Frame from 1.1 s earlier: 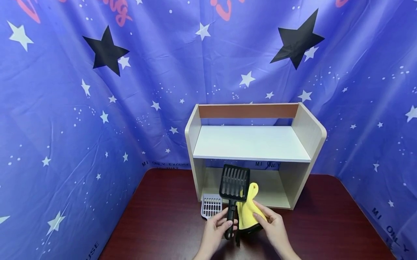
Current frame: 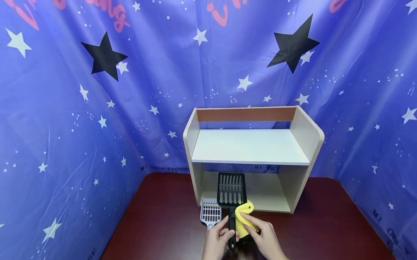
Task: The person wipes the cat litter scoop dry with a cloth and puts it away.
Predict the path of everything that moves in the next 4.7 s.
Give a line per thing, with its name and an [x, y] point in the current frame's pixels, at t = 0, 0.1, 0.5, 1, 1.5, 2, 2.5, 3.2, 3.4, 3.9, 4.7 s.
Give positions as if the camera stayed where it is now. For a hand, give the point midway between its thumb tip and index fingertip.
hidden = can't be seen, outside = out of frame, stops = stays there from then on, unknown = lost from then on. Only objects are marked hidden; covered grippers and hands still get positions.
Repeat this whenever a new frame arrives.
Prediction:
black litter scoop: [232, 198] [232, 197] [229, 197] [235, 205] [236, 210] [233, 205] [230, 203] [232, 203] [229, 201] [225, 197] [216, 176]
yellow and black cloth: [245, 221] [245, 220] [248, 223] [258, 207] [259, 208] [253, 217] [249, 225] [247, 233] [246, 233] [251, 232] [257, 233]
left hand: [235, 225] [234, 225] [231, 224] [235, 232] [236, 237] [235, 233] [233, 230] [235, 230] [231, 228] [226, 224] [218, 204]
right hand: [245, 221] [245, 221] [254, 218] [265, 202] [263, 205] [258, 214] [252, 223] [248, 228] [250, 227] [259, 226] [266, 232]

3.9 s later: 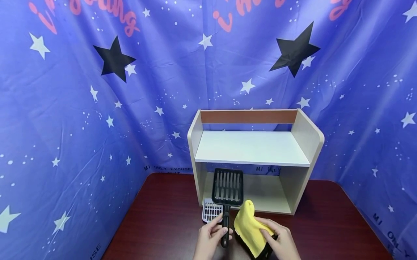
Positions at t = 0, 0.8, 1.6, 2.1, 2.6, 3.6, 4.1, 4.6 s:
black litter scoop: [227, 196] [219, 176] [217, 165] [215, 154] [215, 148] [210, 144] stops
yellow and black cloth: [252, 230] [258, 232] [261, 235] [262, 234] [264, 235] [272, 237] [274, 238] [275, 240]
left hand: [228, 222] [220, 202] [218, 191] [217, 179] [216, 173] [210, 158] [210, 153] [206, 157]
right hand: [260, 225] [267, 230] [271, 234] [272, 234] [276, 235] [287, 237] [288, 241] [289, 242]

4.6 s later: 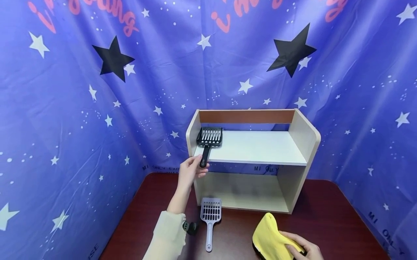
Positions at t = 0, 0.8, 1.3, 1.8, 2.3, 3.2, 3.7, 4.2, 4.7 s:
light gray litter scoop: [210, 215] [210, 215] [210, 215] [210, 215] [210, 215] [212, 215] [211, 216] [215, 217] [223, 212]
left hand: [205, 156] [198, 187] [201, 211] [206, 220] [207, 226] [212, 230] [212, 231] [207, 226] [213, 221]
right hand: [286, 240] [289, 243] [289, 244] [290, 245] [288, 243] [293, 244] [292, 242] [290, 241] [274, 234]

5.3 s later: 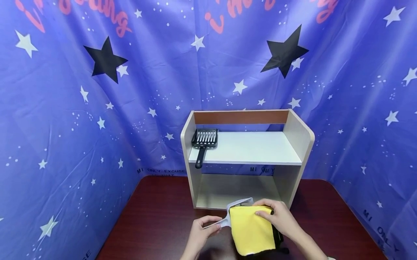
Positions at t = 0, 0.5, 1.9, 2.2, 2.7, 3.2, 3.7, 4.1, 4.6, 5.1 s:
light gray litter scoop: [232, 216] [239, 216] [240, 219] [239, 220] [237, 219] [241, 215] [242, 216] [241, 217] [241, 218] [241, 220]
yellow and black cloth: [252, 229] [256, 229] [255, 229] [257, 227] [255, 222] [253, 223] [255, 222] [253, 224] [257, 222] [261, 222]
left hand: [223, 224] [231, 225] [233, 226] [230, 226] [227, 225] [235, 222] [238, 222] [236, 223] [234, 224] [232, 226]
right hand: [257, 212] [259, 210] [259, 210] [264, 209] [263, 208] [257, 209] [258, 209] [259, 208] [264, 209] [269, 209]

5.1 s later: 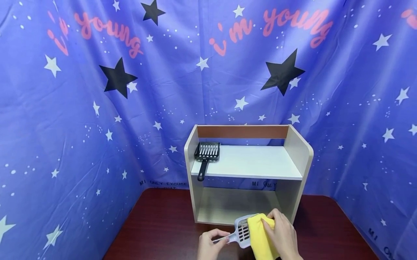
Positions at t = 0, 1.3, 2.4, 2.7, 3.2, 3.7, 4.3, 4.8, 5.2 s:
light gray litter scoop: [242, 233] [240, 229] [236, 229] [235, 229] [236, 228] [240, 229] [236, 227] stops
yellow and black cloth: [262, 235] [254, 238] [262, 232] [271, 229] [267, 215] [249, 208] [239, 211] [242, 211] [252, 214]
right hand: [271, 222] [259, 222] [271, 221] [283, 215] [276, 205] [254, 206] [247, 217] [253, 214] [261, 214]

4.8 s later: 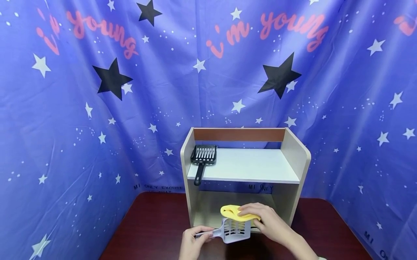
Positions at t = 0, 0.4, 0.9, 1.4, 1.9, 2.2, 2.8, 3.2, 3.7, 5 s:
light gray litter scoop: [231, 231] [231, 230] [236, 233] [237, 235] [235, 232] [233, 231] [241, 235] [243, 238] [242, 236] [233, 230]
yellow and black cloth: [240, 215] [250, 219] [248, 216] [241, 220] [248, 219] [256, 223] [260, 223] [251, 227] [247, 228] [258, 234]
left hand: [216, 234] [214, 234] [219, 235] [221, 236] [219, 234] [218, 233] [222, 238] [223, 239] [221, 237] [214, 232]
right hand: [250, 218] [259, 218] [256, 214] [250, 220] [257, 218] [263, 218] [267, 214] [258, 219] [256, 223] [266, 225]

